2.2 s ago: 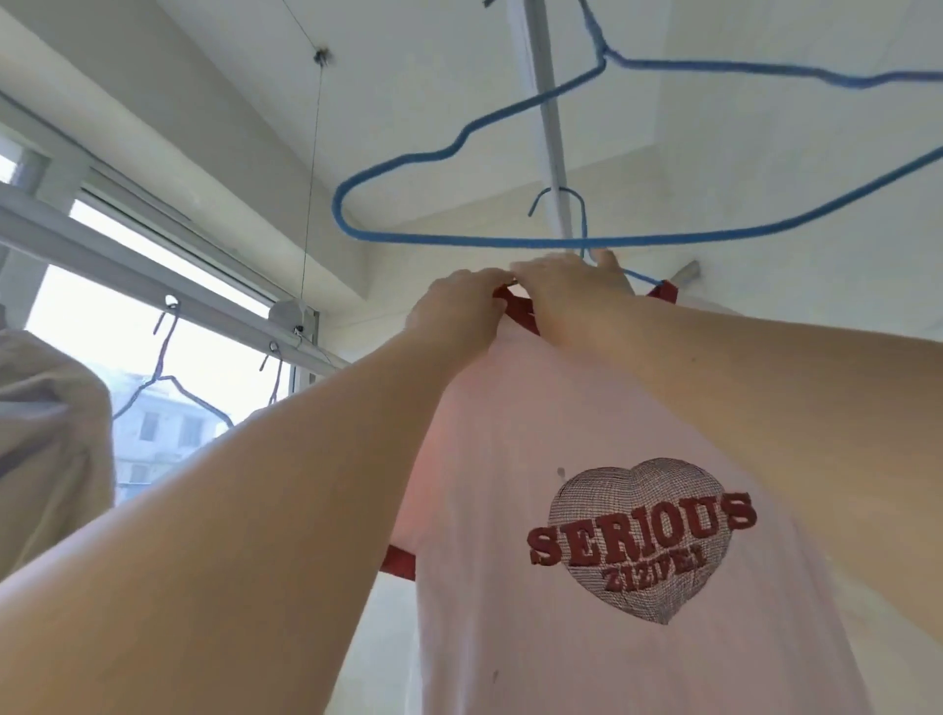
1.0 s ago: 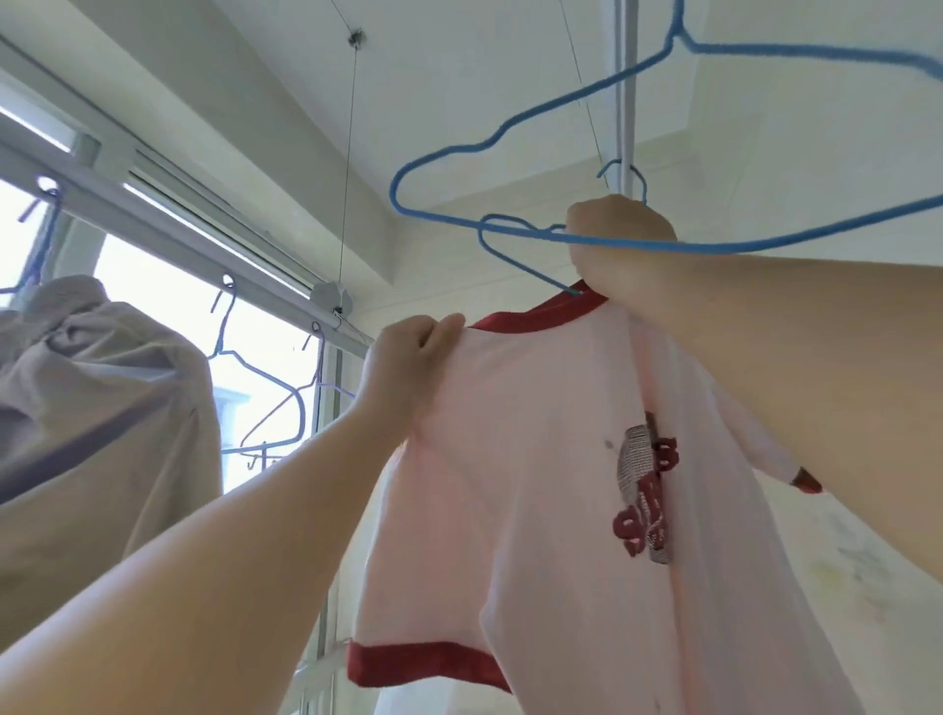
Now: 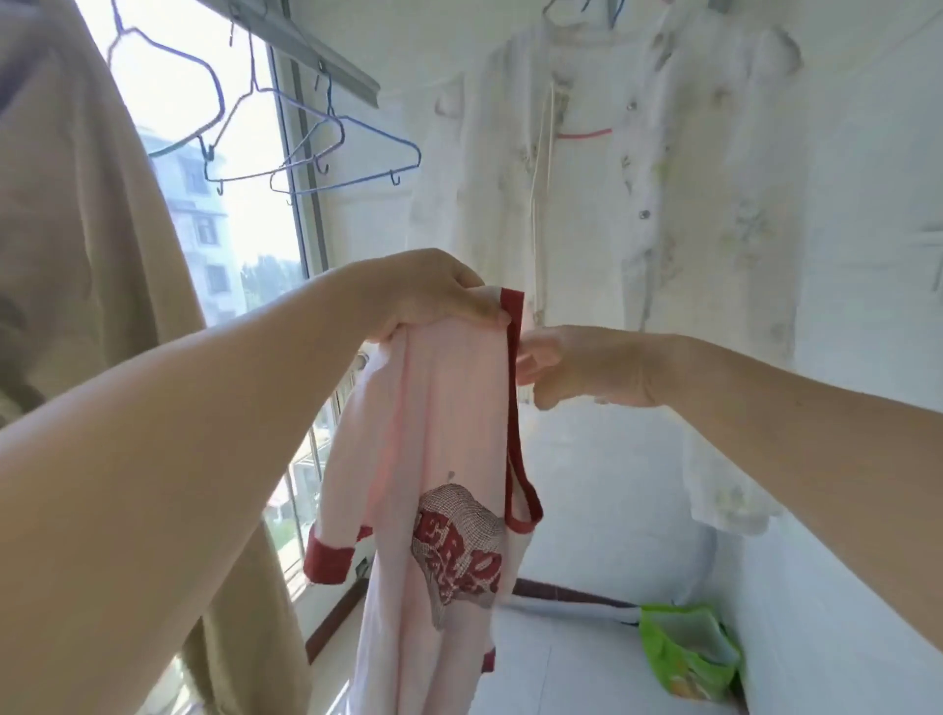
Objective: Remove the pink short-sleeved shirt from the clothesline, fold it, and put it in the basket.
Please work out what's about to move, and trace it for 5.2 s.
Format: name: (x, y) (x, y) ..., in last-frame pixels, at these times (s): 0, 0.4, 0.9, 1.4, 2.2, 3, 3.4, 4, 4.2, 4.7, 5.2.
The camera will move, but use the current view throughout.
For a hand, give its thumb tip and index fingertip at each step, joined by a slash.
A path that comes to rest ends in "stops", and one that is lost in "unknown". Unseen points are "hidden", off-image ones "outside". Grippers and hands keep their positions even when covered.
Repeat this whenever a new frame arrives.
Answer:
pink T-shirt with red trim: (439, 516) outside outside outside hidden hidden hidden hidden hidden hidden hidden
left hand: (513, 328)/(500, 331) (424, 454)/(411, 459) (233, 714)/outside outside unknown
right hand: (531, 414)/(473, 378) (523, 621)/(530, 616) (462, 622)/(463, 605) outside unknown

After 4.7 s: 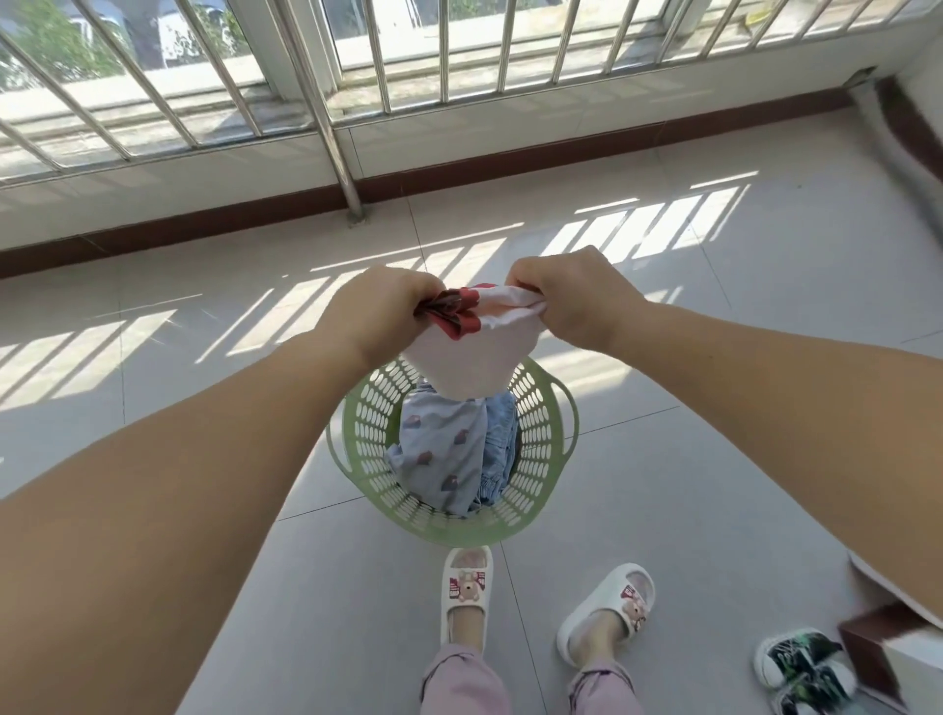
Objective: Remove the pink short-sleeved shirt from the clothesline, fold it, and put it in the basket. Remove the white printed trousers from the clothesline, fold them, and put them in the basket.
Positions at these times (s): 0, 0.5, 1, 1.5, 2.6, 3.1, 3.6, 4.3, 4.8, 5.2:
pink T-shirt with red trim: (474, 342) (486, 453) (479, 443) (500, 433) hidden hidden hidden hidden hidden hidden
left hand: (437, 303)/(439, 301) (438, 484)/(466, 487) (459, 420)/(478, 406) (486, 435)/(505, 404) unknown
right hand: (540, 285)/(515, 286) (533, 491)/(517, 483) (532, 428)/(516, 417) (536, 439)/(521, 419) unknown

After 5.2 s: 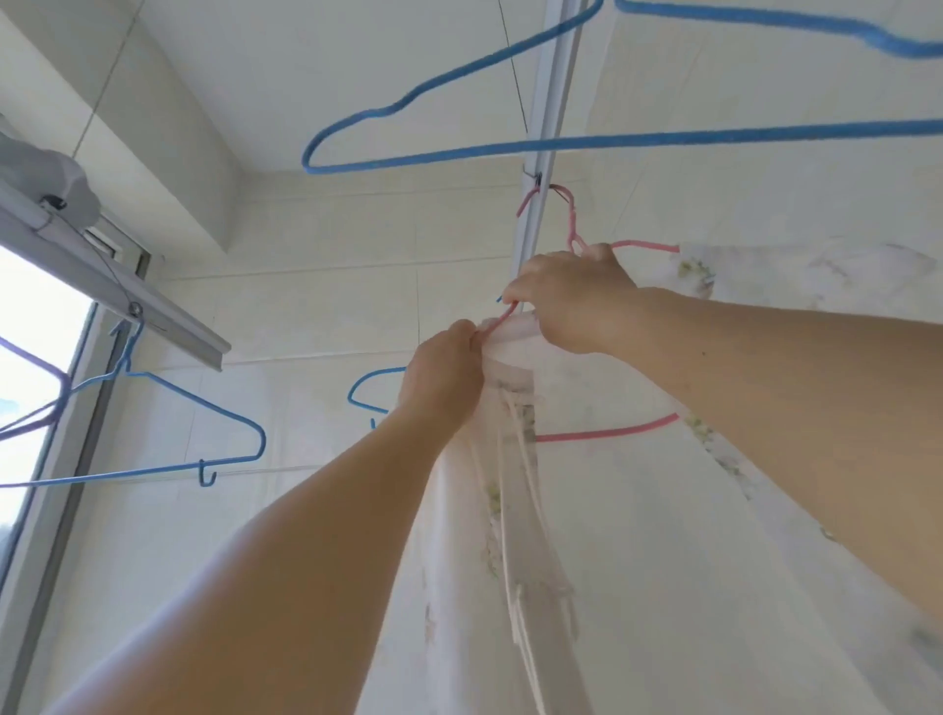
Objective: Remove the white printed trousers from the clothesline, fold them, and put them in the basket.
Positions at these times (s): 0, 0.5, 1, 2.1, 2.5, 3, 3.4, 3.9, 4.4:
white floral printed garment: (648, 531) (622, 563) outside (577, 610) outside outside hidden hidden hidden
pink wire hanger: (589, 339) (577, 350) (440, 282) (482, 281) (482, 281) hidden hidden hidden hidden
left hand: (465, 326)/(469, 353) (394, 386)/(407, 405) (443, 460)/(455, 496) (429, 431)/(444, 459) (437, 484)/(447, 513) outside outside outside unknown
right hand: (544, 295)/(501, 294) (541, 280)/(543, 279) (562, 392)/(519, 338) (577, 294)/(571, 305) (685, 388)/(681, 420) outside outside outside unknown

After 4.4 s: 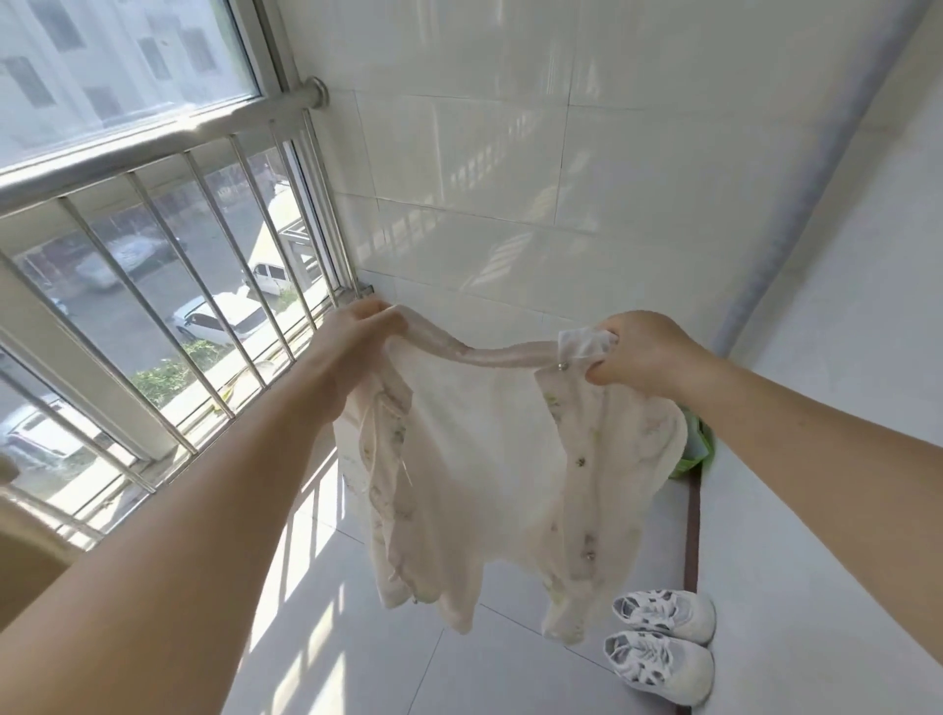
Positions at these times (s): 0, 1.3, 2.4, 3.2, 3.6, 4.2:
white floral printed garment: (494, 464) (344, 534) (320, 561) (285, 707) (324, 714) outside
left hand: (411, 322)/(413, 327) (248, 389)/(234, 387) (258, 433)/(226, 457) (265, 446)/(307, 490) (320, 594)/(316, 500) outside/(255, 653)
right hand: (595, 369)/(614, 359) (440, 452)/(435, 432) (406, 425)/(429, 429) (297, 525)/(323, 516) (323, 552)/(279, 600) outside/(351, 659)

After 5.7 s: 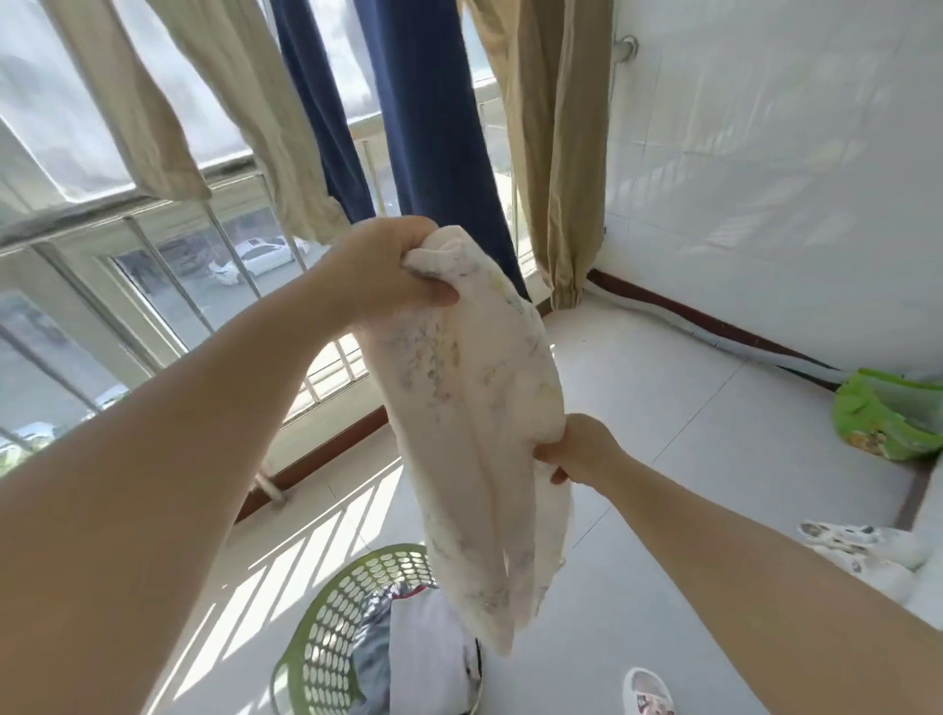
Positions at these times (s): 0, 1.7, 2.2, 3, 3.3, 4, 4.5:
white floral printed garment: (474, 427) (308, 545) (262, 617) (341, 625) (374, 667) (372, 634) (396, 639)
left hand: (462, 289)/(450, 276) (206, 464)/(198, 423) (195, 510)/(176, 497) (267, 707)/(285, 694) outside (358, 611)/(357, 602) (379, 629)/(377, 595)
right hand: (543, 453)/(537, 449) (388, 410)/(381, 412) (338, 493)/(313, 499) (388, 618)/(369, 629) outside (420, 596)/(409, 590) (430, 589)/(422, 578)

